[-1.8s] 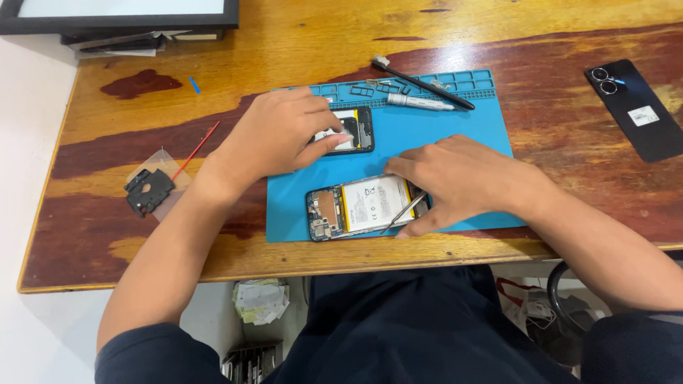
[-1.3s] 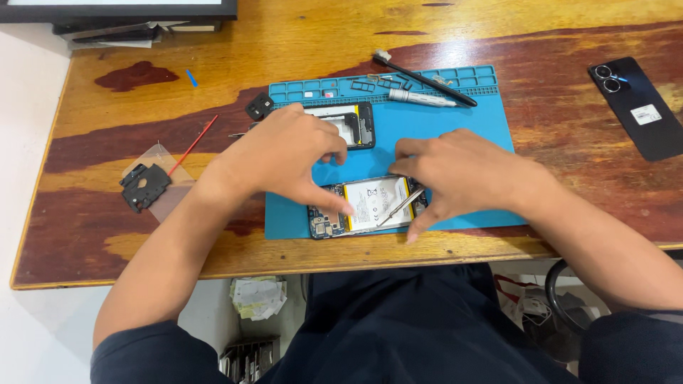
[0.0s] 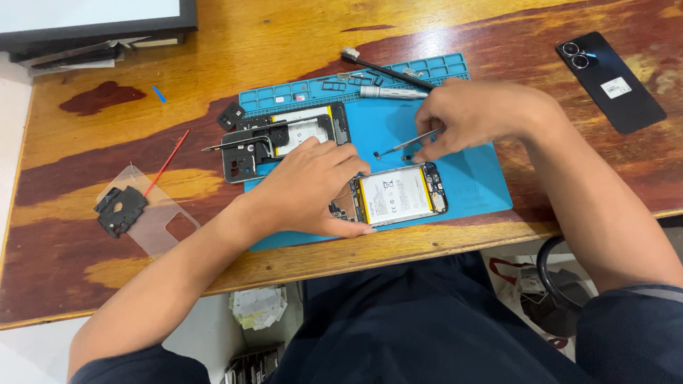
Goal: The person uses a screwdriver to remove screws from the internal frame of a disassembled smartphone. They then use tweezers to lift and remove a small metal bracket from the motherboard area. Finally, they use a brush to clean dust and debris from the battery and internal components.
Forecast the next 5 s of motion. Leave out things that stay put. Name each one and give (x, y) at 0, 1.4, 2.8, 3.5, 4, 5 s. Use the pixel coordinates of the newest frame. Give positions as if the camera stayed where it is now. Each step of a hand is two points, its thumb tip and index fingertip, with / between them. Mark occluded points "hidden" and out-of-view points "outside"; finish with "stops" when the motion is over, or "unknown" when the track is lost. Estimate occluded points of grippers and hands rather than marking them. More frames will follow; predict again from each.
thin silver metal pry tool: (420, 138) (380, 140) (391, 135) stops
square camera module with silver rim: (418, 159) (362, 155) (335, 211) (337, 221) stops
left hand: (366, 236)/(359, 177) (359, 165)/(352, 150) (324, 213)/(329, 204) (333, 236)/(339, 216) (327, 252)/(334, 232) (332, 243)/(340, 217)
right hand: (420, 166)/(437, 143) (371, 157)/(365, 160) (382, 148)/(384, 139) (382, 151)/(384, 138) stops

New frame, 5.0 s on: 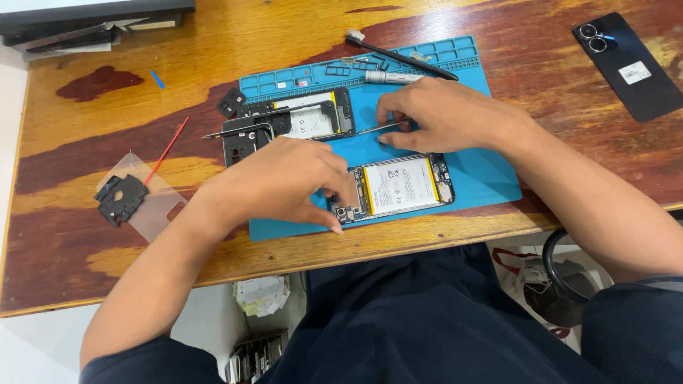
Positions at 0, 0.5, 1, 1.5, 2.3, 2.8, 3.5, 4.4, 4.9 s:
thin silver metal pry tool: (399, 124) (399, 124) (400, 124) (400, 124) (405, 110) (387, 140) (386, 145) (402, 105) (403, 105)
left hand: (335, 234)/(343, 207) (336, 234)/(342, 210) (338, 248)/(328, 222) (350, 256)/(323, 216) (357, 259)/(324, 221) (347, 220)/(343, 203) (326, 195)/(330, 187) (355, 179)/(363, 142) (360, 203)/(366, 146)
right hand: (385, 143)/(388, 126) (385, 143)/(388, 127) (385, 144)/(387, 126) (384, 146)/(388, 127) (392, 127)/(393, 110) (390, 147)/(378, 139) (373, 158)/(377, 155) (413, 105)/(400, 96) (426, 152)/(415, 130)

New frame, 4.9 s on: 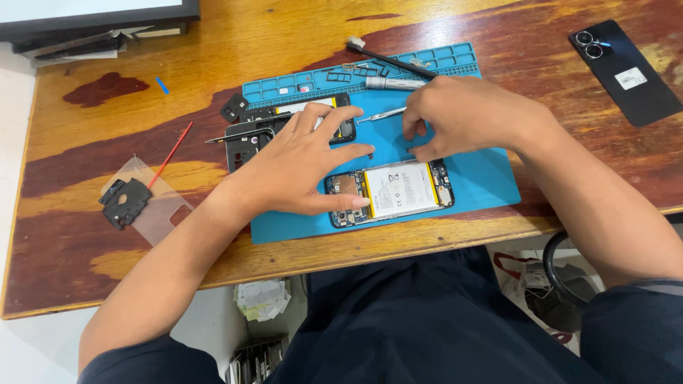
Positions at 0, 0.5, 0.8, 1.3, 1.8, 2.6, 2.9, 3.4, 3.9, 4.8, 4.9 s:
tiny camera module with flex connector: (410, 149) (407, 155) (377, 164) (374, 166) (366, 141) (365, 138) (364, 138) (363, 138) (362, 171) (358, 212) (358, 212)
left hand: (360, 207)/(366, 151) (363, 190)/(366, 149) (364, 171)/(360, 153) (366, 171)/(363, 167) (360, 144)/(362, 142) (356, 144)/(362, 143) (354, 142)/(360, 140) (352, 141)/(362, 141) (349, 126)/(361, 127) (365, 160)/(365, 148) (365, 161)/(365, 149)
right hand: (426, 156)/(415, 135) (413, 163)/(413, 149) (394, 175)/(388, 162) (384, 180)/(379, 165) (374, 153)/(375, 142) (375, 152)/(368, 134) (374, 151)/(366, 131) (370, 148)/(364, 129) (370, 183)/(359, 164) (383, 227)/(360, 211) (383, 227)/(362, 215)

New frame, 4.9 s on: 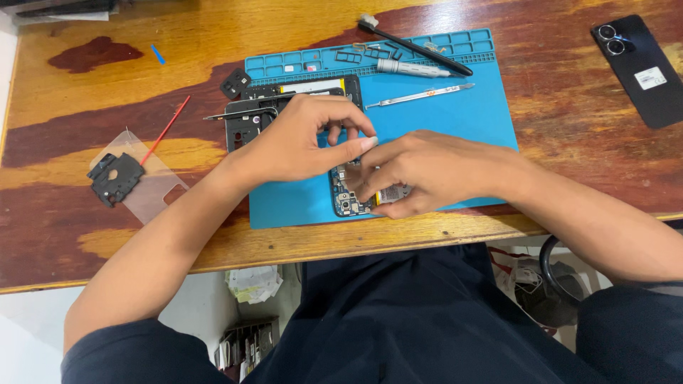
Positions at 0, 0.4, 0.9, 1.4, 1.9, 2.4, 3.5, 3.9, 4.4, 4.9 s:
left hand: (370, 149)/(370, 136) (369, 146)/(370, 138) (368, 146)/(369, 138) (367, 145)/(368, 137) (331, 238)/(326, 220) (341, 243)/(332, 218) (328, 216)/(343, 203) (342, 213)/(327, 203) (350, 175)/(344, 182) (345, 167)/(328, 166)
right hand: (385, 218)/(363, 204) (375, 212)/(367, 203) (371, 208)/(364, 199) (369, 210)/(368, 200) (368, 195)/(363, 192) (369, 188)/(362, 188) (402, 118)/(396, 107) (440, 119)/(436, 107) (439, 138)/(451, 133) (440, 143)/(449, 133)

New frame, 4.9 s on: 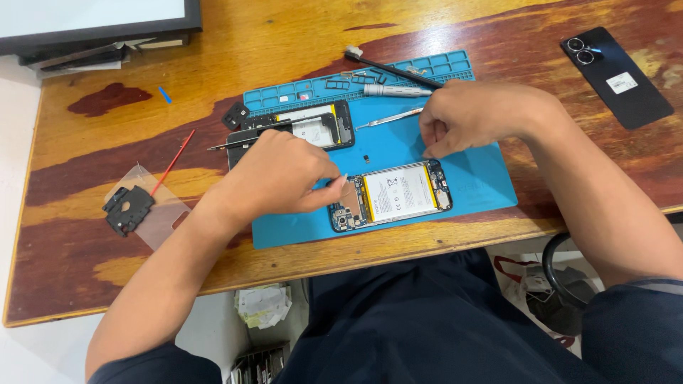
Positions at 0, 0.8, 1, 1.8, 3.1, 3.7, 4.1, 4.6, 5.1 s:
small narrow dark flex module: (427, 154) (338, 204) (336, 204) (336, 205) (338, 204) (339, 205) (340, 204) hidden hidden
tiny black camera module: (366, 158) (366, 158) (366, 158) (366, 158) (366, 158) (366, 158) (366, 158) (360, 174) (345, 208)
left hand: (341, 185)/(326, 185) (328, 168)/(326, 161) (326, 167)/(326, 160) (312, 216)/(330, 199) (320, 221)/(332, 204) (321, 222)/(336, 204) (329, 227)/(331, 212) (337, 216)/(338, 203) (335, 215)/(339, 200)
right hand: (432, 156)/(441, 146) (345, 215)/(343, 204) (345, 214)/(338, 204) (361, 238)/(347, 220) (362, 249)/(355, 209) (371, 197)/(372, 172) (381, 153)/(372, 143) (370, 179)/(365, 172) (355, 212)/(357, 205)

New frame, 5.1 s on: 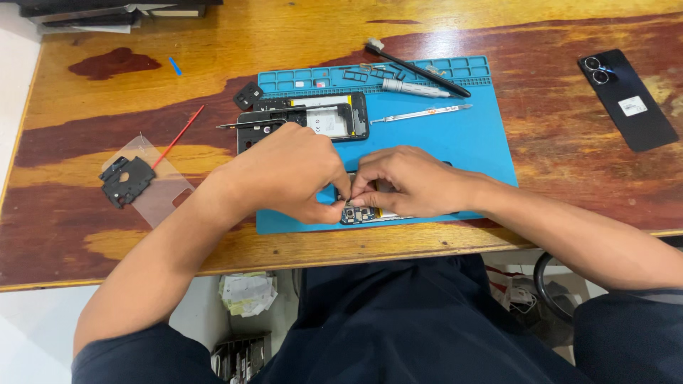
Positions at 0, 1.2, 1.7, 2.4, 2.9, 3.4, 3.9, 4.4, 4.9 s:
left hand: (338, 208)/(343, 194) (330, 236)/(345, 216) (335, 229)/(342, 212) (334, 214)/(350, 203) (319, 204)/(334, 192) (321, 208)/(336, 193) (318, 203)/(332, 193) (323, 208)/(338, 199) (336, 212)/(357, 198)
right hand: (358, 207)/(360, 200) (352, 194)/(348, 191) (352, 197)/(349, 194) (357, 182)/(353, 182) (356, 182)/(354, 187) (365, 196)/(349, 195) (379, 202)/(351, 198) (394, 142)/(376, 144) (420, 107)/(403, 100)

